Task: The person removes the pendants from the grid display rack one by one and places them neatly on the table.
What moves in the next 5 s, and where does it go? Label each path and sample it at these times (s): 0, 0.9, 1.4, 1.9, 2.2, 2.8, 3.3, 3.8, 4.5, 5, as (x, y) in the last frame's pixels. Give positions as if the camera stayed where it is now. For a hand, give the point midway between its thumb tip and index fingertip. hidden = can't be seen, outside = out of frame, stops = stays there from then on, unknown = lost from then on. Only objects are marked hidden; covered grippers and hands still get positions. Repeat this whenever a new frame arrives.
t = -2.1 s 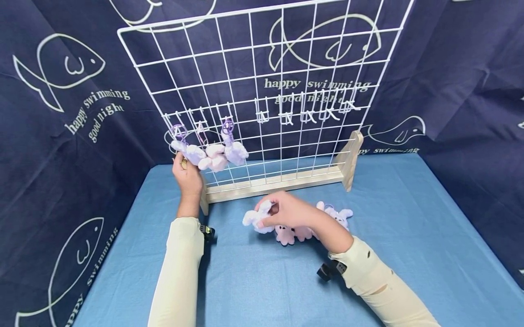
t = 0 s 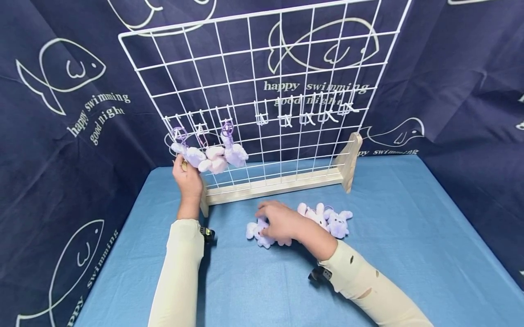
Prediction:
purple plush bunny pendant: (235, 154) (235, 154) (235, 154) (239, 157) (238, 159) (237, 162) (239, 166) (233, 176) (242, 189) (239, 202)
right hand: (263, 226) (251, 178) (253, 163) (255, 164) (253, 162) (252, 167) (254, 170) (246, 173) (253, 180) (241, 200)

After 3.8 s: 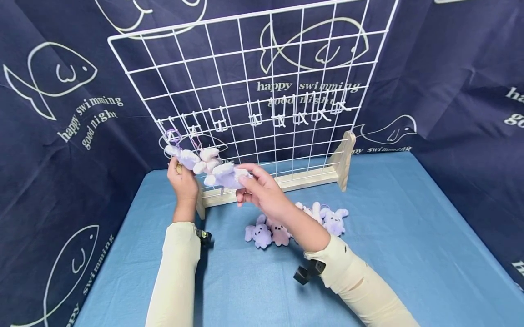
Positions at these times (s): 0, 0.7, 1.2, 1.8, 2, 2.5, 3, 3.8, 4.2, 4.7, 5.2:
purple plush bunny pendant: (228, 177) (237, 190) (234, 203) (238, 212) (238, 210) (236, 215) (235, 216) (236, 218) (235, 221) (234, 221) (235, 227)
right hand: (241, 174) (248, 181) (237, 201) (237, 202) (238, 196) (238, 197) (237, 210) (237, 218) (236, 222) (236, 216) (236, 227)

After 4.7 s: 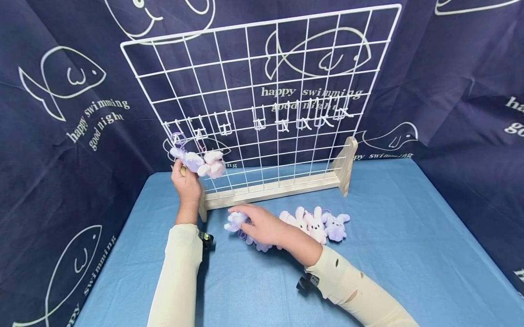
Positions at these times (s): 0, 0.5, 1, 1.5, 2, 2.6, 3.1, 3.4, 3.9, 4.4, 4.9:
purple plush bunny pendant: (237, 223) (238, 230) (240, 235) (238, 235) (240, 238) stops
pink plush bunny pendant: (214, 164) (214, 164) (214, 164) (214, 164) (214, 164) (214, 164) (211, 163) (212, 163) (212, 173) (215, 181) (221, 183)
right hand: (239, 218) (238, 229) (243, 240) (240, 229) (226, 200) (218, 193) (219, 191) (219, 190) (218, 195) (221, 197) (230, 191)

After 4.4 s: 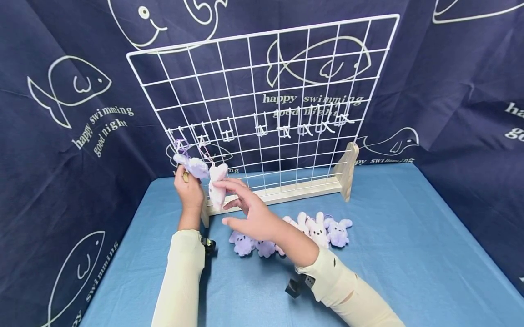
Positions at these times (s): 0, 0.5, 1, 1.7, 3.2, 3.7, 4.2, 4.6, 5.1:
pink plush bunny pendant: (218, 186) (223, 188) (225, 193) (224, 211) (227, 236) (235, 237) (242, 237) (242, 236) (244, 242)
right hand: (223, 202) (233, 196) (236, 196) (231, 202) (229, 232) (236, 233) (243, 233) (244, 234) (246, 241)

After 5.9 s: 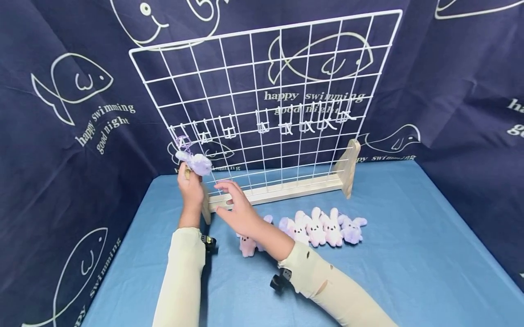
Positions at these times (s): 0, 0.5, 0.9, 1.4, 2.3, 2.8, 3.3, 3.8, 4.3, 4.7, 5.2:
purple plush bunny pendant: (198, 163) (199, 162) (200, 160) (193, 168) (201, 164) (229, 209) (234, 207) (230, 204) (223, 198) (219, 195) (224, 199)
right hand: (219, 197) (209, 188) (204, 187) (202, 195) (216, 186) (224, 182) (233, 184) (228, 185) (228, 189) (228, 188) (231, 195)

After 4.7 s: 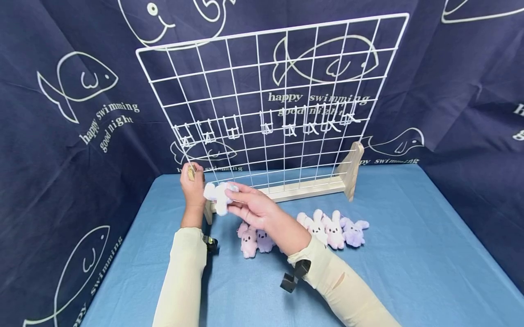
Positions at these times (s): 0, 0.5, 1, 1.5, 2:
purple plush bunny pendant: (221, 195) (226, 200) (223, 213) (222, 230) (226, 242)
right hand: (231, 188) (233, 195) (228, 212) (227, 230) (234, 248)

